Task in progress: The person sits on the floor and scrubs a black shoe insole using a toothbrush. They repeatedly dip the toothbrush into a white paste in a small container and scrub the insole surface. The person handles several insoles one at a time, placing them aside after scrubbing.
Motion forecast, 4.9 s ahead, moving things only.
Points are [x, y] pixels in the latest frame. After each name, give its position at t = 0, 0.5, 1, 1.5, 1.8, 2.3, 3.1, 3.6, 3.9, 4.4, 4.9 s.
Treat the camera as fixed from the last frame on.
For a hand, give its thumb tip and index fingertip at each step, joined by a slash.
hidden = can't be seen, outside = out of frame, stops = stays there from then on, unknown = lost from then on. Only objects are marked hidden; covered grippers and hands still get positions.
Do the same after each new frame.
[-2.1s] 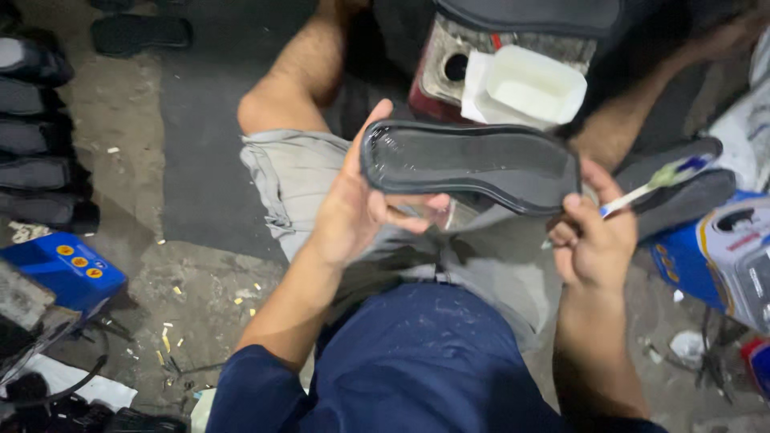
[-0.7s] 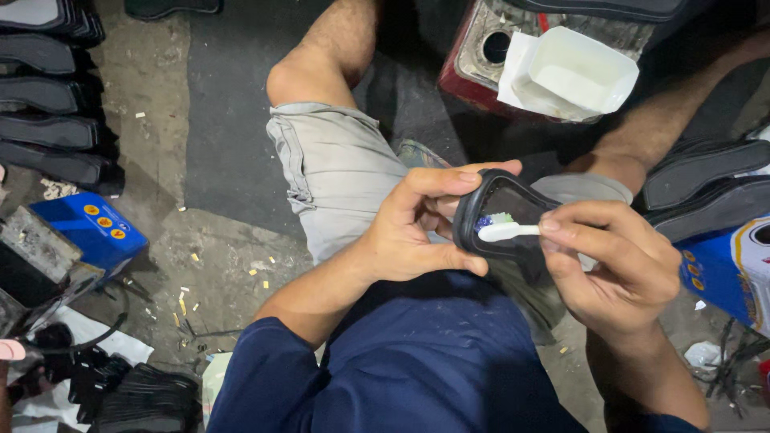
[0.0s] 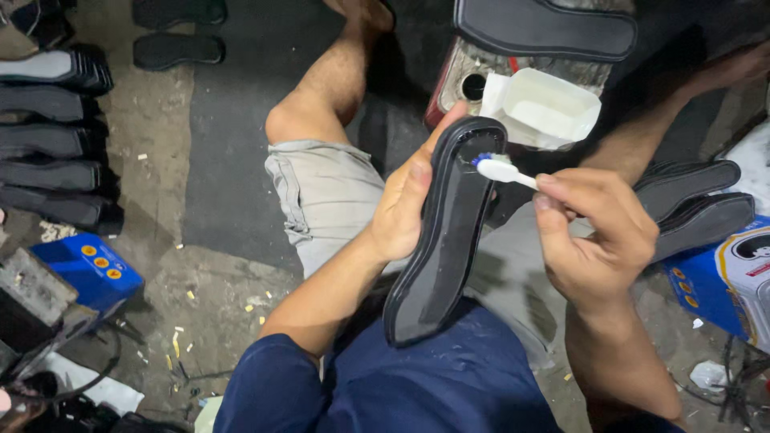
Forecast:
black shoe insole: [450, 231] [451, 240] [447, 241] [444, 237] [445, 232] [440, 221] [443, 205] [434, 234] [426, 176] [476, 166] [466, 160]
white toothbrush: [541, 184] [536, 177] [534, 173] [518, 186] [510, 197] [502, 213] [493, 250] [599, 121] [610, 158] [526, 198] [507, 220]
left hand: [422, 165]/[461, 117] [428, 170]/[467, 126] [425, 168]/[465, 124] [421, 163]/[461, 124] [416, 157]/[456, 119] [407, 150]/[444, 106] [395, 146]/[423, 111] [405, 216]/[450, 216] [385, 172]/[450, 175] [431, 202]/[473, 166] [427, 191]/[461, 151]
right hand: [546, 192]/[550, 186] [535, 184]/[538, 175] [537, 178]/[540, 169] [519, 188]/[523, 180] [511, 197]/[514, 190] [502, 212]/[504, 206] [506, 252]/[506, 237] [577, 120]/[576, 107] [602, 161]/[601, 151] [523, 205]/[526, 196] [507, 222]/[507, 214]

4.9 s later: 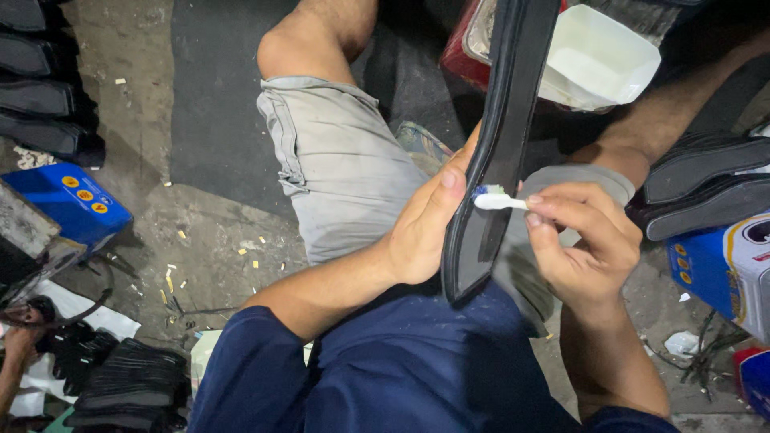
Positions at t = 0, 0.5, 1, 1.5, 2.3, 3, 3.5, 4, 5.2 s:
black shoe insole: [503, 135] [498, 133] [495, 137] [491, 142] [545, 209] [429, 89] [484, 86] [534, 115] [530, 162]
white toothbrush: [537, 206] [530, 223] [526, 228] [519, 245] [762, 184] [660, 98] [628, 158] [549, 183] [561, 198]
left hand: [454, 169]/[496, 122] [451, 167]/[489, 121] [451, 162]/[487, 121] [448, 155]/[486, 116] [413, 129]/[482, 157] [402, 171]/[332, 90] [448, 201]/[408, 144] [483, 233]/[470, 190] [480, 253]/[478, 175]
right hand: [536, 207]/[539, 199] [533, 222]/[534, 214] [525, 224]/[530, 219] [518, 249]/[526, 243] [683, 201]/[676, 138] [640, 92]/[639, 80] [629, 166]/[628, 151] [554, 188]/[559, 175] [566, 200]/[571, 192]

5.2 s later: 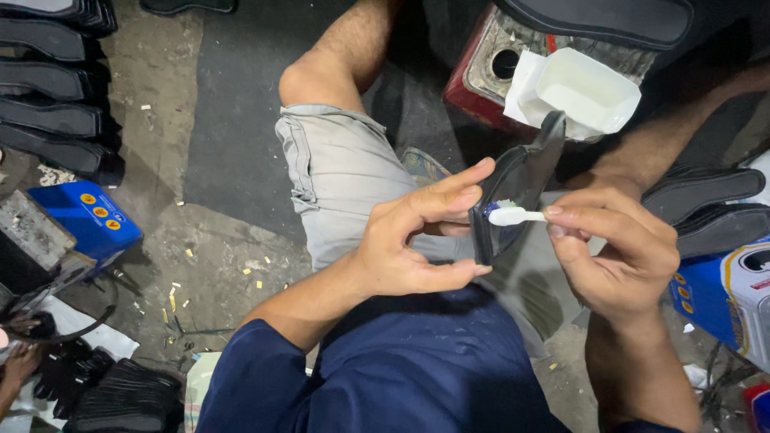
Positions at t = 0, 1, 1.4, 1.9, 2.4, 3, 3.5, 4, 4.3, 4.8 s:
black shoe insole: [520, 183] [483, 198] [468, 219] [446, 209] [468, 244] [470, 245] [453, 244] [452, 238] [435, 194] [309, 145]
white toothbrush: [551, 216] [549, 241] [552, 246] [643, 255] [586, 224] [562, 242] [553, 236] [653, 193] hidden hidden
left hand: [477, 267]/[473, 194] [467, 275]/[459, 182] [463, 275]/[465, 181] [408, 164]/[448, 102] [477, 169]/[512, 224] [489, 197]/[511, 256] [488, 209]/[502, 259] [494, 206]/[508, 263] [431, 116]/[484, 162] [257, 131]/[342, 113]
right hand: [555, 219]/[560, 211] [557, 241]/[559, 230] [562, 251]/[563, 234] [604, 251]/[608, 230] [547, 213]/[546, 203] [528, 241]/[534, 233] [513, 236]/[528, 237] [605, 190]/[604, 202] [736, 178]/[717, 191] [546, 219]/[555, 241]

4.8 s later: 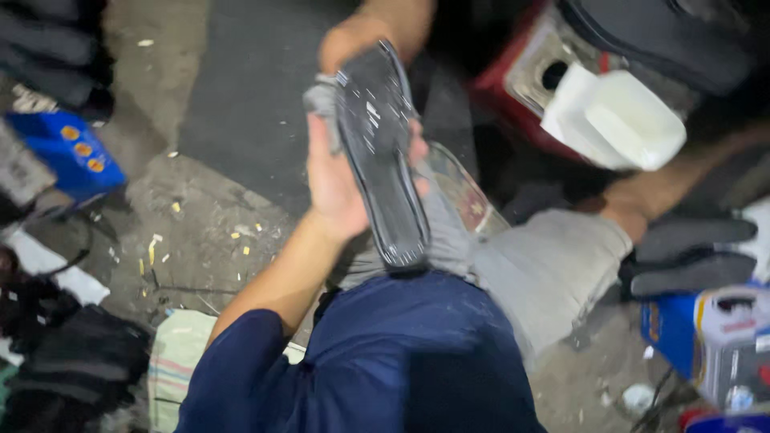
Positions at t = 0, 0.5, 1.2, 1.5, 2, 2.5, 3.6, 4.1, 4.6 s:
black shoe insole: [383, 156] outside outside outside stops
white toothbrush: hidden hidden hidden hidden hidden [620, 324] [715, 156] [655, 215] [658, 196]
black shoe insole: [656, 38] [656, 38] [656, 38] [656, 38] [656, 38] [563, 15] [424, 198] [458, 217] [480, 240]
left hand: [302, 119]/[394, 115] [114, 56]/[143, 38] [136, 9]/[163, 24] [227, 51]/[215, 56] [237, 63]/[219, 41] [541, 21]/outside [454, 149]/[510, 175] [520, 156]/[562, 203] [551, 182]/[582, 215]
right hand: [556, 245]/[561, 268] [438, 130]/[453, 148] [418, 127]/[427, 146] [457, 165]/[463, 187] [522, 285]/[515, 311] [612, 326]/[621, 330] [689, 146]/[700, 138] [655, 219]/[666, 204] [653, 197]/[668, 189]

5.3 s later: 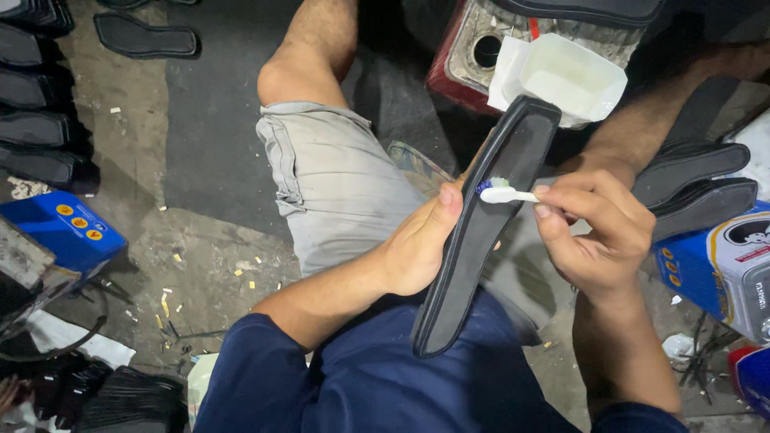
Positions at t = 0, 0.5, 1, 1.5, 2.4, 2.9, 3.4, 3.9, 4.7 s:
white toothbrush: [539, 197] [528, 211] [519, 224] [515, 241] [647, 142] [529, 195] [538, 198] [530, 212] [512, 238]
black shoe insole: [481, 226] [483, 219] [487, 207] [485, 196] [441, 155] [495, 146] [506, 145] [506, 138] [492, 136]
left hand: [446, 188]/[498, 224] [442, 183]/[502, 196] [439, 170]/[496, 189] [431, 162]/[493, 175] [408, 163]/[445, 145] [446, 177]/[484, 142] [458, 184]/[493, 143] [453, 170]/[487, 132] [437, 155]/[471, 119]
right hand: [541, 198]/[546, 189] [529, 211]/[534, 202] [517, 224]/[522, 213] [516, 245]/[517, 232] [636, 138]/[639, 131] [534, 199]/[537, 189] [537, 199]/[543, 191] [529, 211]/[534, 203] [512, 235]/[515, 229]

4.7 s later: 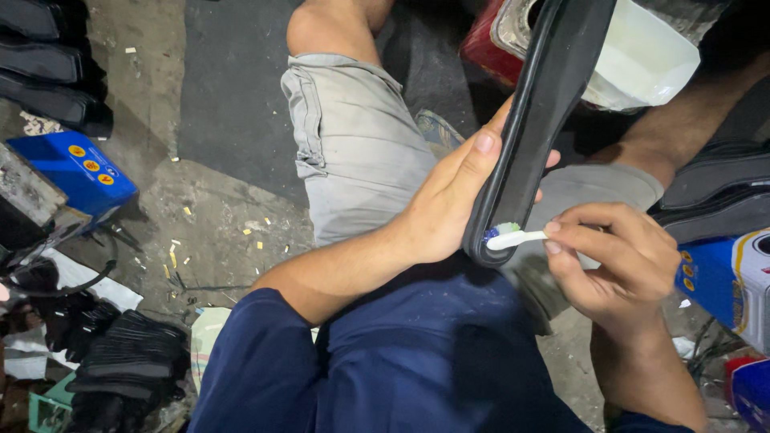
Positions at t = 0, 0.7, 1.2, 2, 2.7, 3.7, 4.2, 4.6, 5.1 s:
white toothbrush: [551, 235] [549, 236] outside [650, 230] [605, 212] [602, 172] [597, 130] [582, 145] [564, 164]
black shoe insole: [541, 118] [538, 141] [552, 195] [552, 164] [565, 214] [520, 203] [483, 209] [486, 210] [484, 201]
left hand: [487, 134]/[525, 95] [494, 141]/[540, 115] [487, 155]/[545, 199] [476, 199]/[473, 70] [504, 259]/[524, 165] [489, 141]/[540, 70] [485, 87]/[547, 61] [485, 90]/[547, 55] [474, 85]/[533, 51]
right hand: [550, 232]/[557, 226] [550, 243]/[554, 229] [692, 214]/[745, 184] [630, 222]/[676, 192] [604, 212]/[617, 205] [606, 178]/[616, 166] [601, 137]/[606, 132] [588, 152]/[589, 146] [572, 169]/[572, 158]

